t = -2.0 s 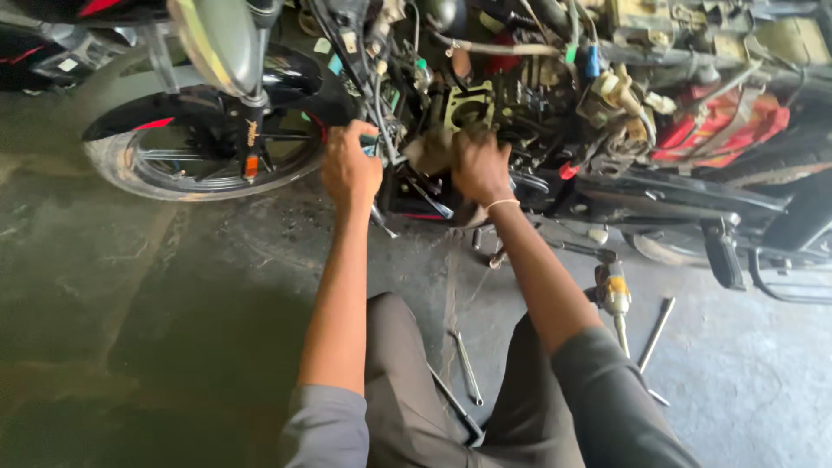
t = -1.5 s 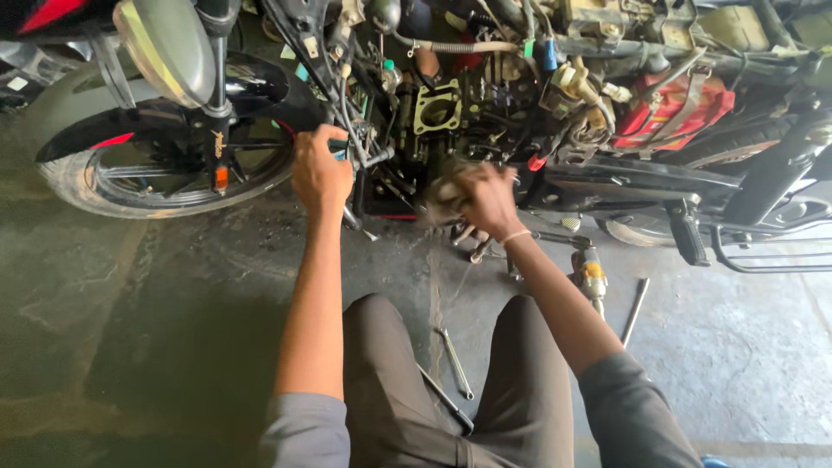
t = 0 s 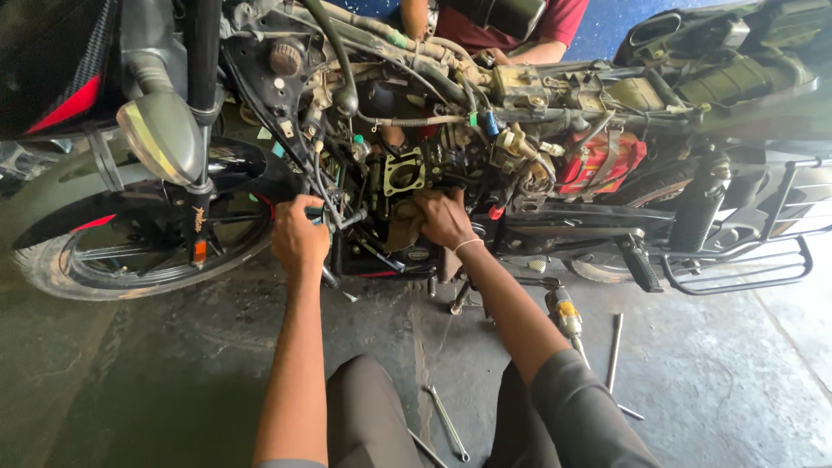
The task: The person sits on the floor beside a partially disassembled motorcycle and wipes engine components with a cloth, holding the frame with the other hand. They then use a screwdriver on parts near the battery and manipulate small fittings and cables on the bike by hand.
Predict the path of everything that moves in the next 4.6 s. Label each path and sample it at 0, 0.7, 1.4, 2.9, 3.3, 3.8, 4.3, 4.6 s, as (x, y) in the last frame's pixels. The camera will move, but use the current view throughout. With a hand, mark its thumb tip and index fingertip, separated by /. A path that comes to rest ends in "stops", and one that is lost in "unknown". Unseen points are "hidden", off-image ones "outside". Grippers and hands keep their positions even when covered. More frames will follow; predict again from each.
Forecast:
brown cleaning cloth: (408, 224) (458, 273) (445, 235) (453, 248) (459, 253) (465, 255) (453, 252) (465, 257)
right hand: (420, 227)/(413, 206) (476, 273)/(467, 251) (452, 239)/(446, 216) (468, 251)/(472, 217) (477, 253)/(473, 219) (474, 245)/(468, 229) (463, 266)/(452, 248) (478, 255)/(470, 235)

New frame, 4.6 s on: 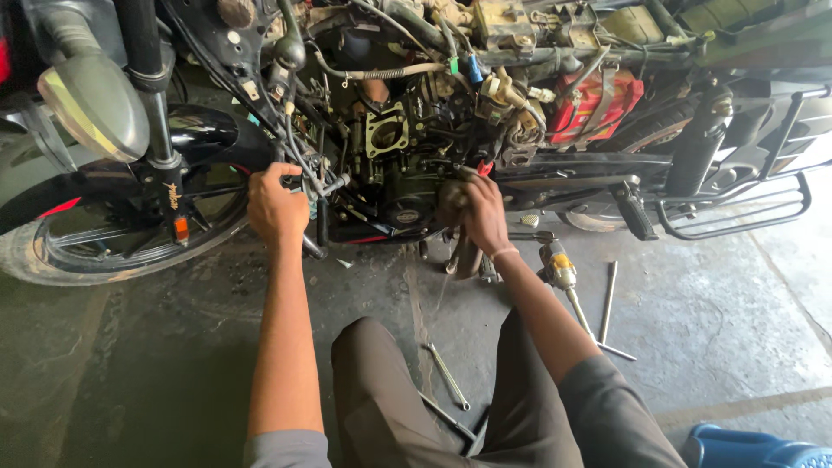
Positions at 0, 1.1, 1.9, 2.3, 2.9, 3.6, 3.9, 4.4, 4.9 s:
brown cleaning cloth: (455, 214) (427, 250) (366, 204) (387, 188) (379, 210) (410, 226) (465, 230) (444, 249) (436, 213)
right hand: (468, 212)/(459, 192) (435, 244)/(425, 230) (382, 199)/(367, 161) (389, 177)/(368, 149) (393, 211)/(374, 184) (423, 237)/(409, 213) (475, 214)/(480, 195) (458, 229)/(450, 208) (451, 222)/(443, 205)

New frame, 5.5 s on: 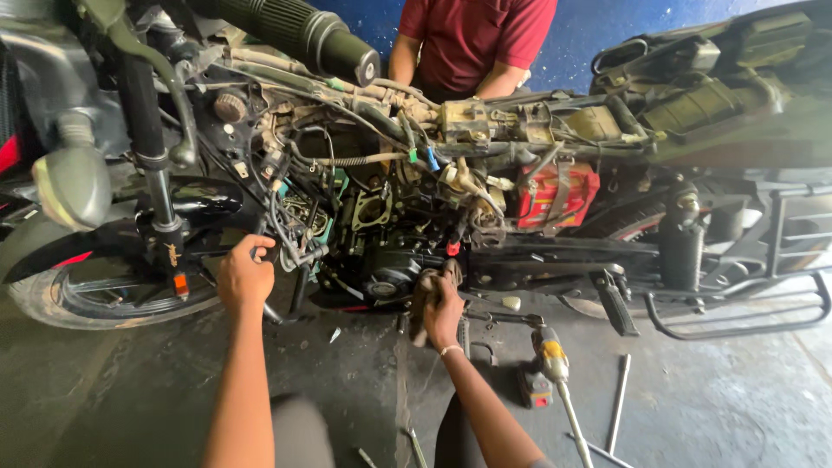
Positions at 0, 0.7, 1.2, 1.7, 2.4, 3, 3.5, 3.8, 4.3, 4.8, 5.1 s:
brown cleaning cloth: (425, 302) (350, 332) (377, 330) (376, 335) (322, 305) (318, 307) (347, 369) (345, 354) (358, 315) (406, 326) (434, 341)
left hand: (260, 256)/(269, 240) (259, 260)/(241, 252) (260, 268)/(238, 263) (259, 271)/(236, 265) (262, 270)/(239, 263) (259, 271)/(236, 264) stops
right hand: (436, 289)/(435, 272) (374, 333)/(376, 322) (391, 330)/(388, 303) (394, 331)/(385, 318) (331, 320)/(328, 308) (321, 321)/(317, 303) (379, 353)/(383, 341) (366, 337)/(373, 325) (381, 310)/(375, 295) (429, 315)/(426, 299) (455, 350)/(453, 323)

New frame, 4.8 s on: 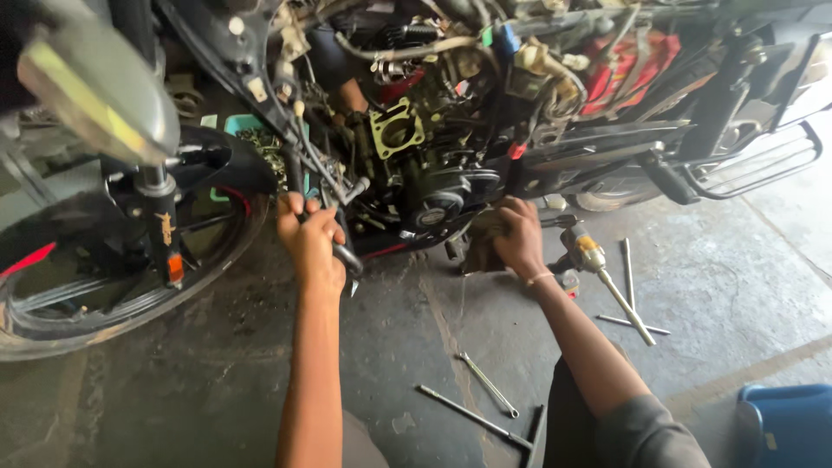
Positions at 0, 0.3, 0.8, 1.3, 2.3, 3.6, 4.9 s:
brown cleaning cloth: (485, 243) (507, 254) (509, 252) (511, 255) (506, 396) (489, 391) (489, 391)
cordless impact wrench with long socket: (584, 250) (584, 250) (584, 250) (584, 250) (584, 250) (598, 246) (763, 272)
left hand: (332, 208)/(302, 206) (331, 214)/(298, 211) (327, 215)/(304, 200) (324, 216)/(308, 197) (310, 231)/(286, 207) (322, 218)/(302, 201) (301, 230)/(293, 207)
right hand: (499, 229)/(494, 213) (526, 259)/(518, 233) (527, 258)/(522, 232) (536, 257)/(531, 236) (472, 398)/(472, 398) (592, 257)/(614, 230) (735, 295)/(750, 304)

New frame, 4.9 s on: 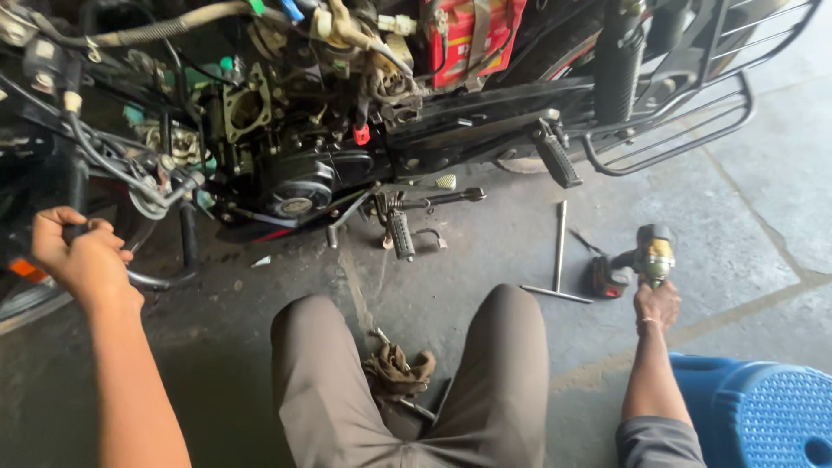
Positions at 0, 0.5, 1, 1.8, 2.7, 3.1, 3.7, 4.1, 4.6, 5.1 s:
green-handled screwdriver: hidden hidden hidden hidden (469, 223) (473, 241) (604, 86) (577, 81) (557, 85) (497, 100)
left hand: (110, 243)/(86, 222) (97, 241)/(82, 222) (113, 242)/(100, 222) (102, 238)/(94, 221) (68, 269)/(61, 247) (85, 248)/(77, 236) (115, 237)/(85, 223) (121, 246)/(86, 225) (92, 247)/(89, 224) (94, 240)/(90, 221)
right hand: (640, 271)/(657, 280) (614, 265)/(626, 261) (441, 180)/(443, 171) (435, 153)/(438, 147) (467, 230)/(468, 222) (469, 248)/(475, 238) (621, 91)/(617, 77) (598, 104)/(602, 118) (580, 110)/(585, 138) (515, 127)/(518, 150)

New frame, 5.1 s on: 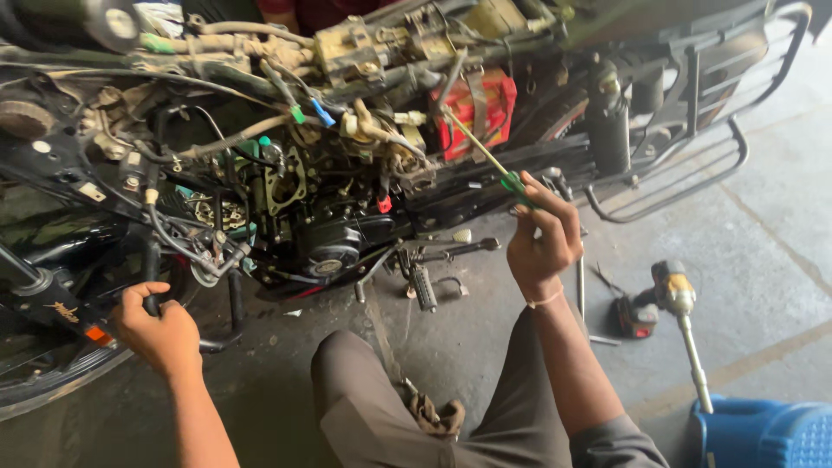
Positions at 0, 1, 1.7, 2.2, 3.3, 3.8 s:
green-handled screwdriver: (507, 175) (472, 180) (466, 178) (471, 160) (498, 171) (478, 167)
right hand: (524, 197)/(529, 215) (467, 208)/(481, 224) (506, 221)/(490, 220) (490, 201)/(491, 196) (519, 189)/(513, 171) (497, 198)/(497, 218)

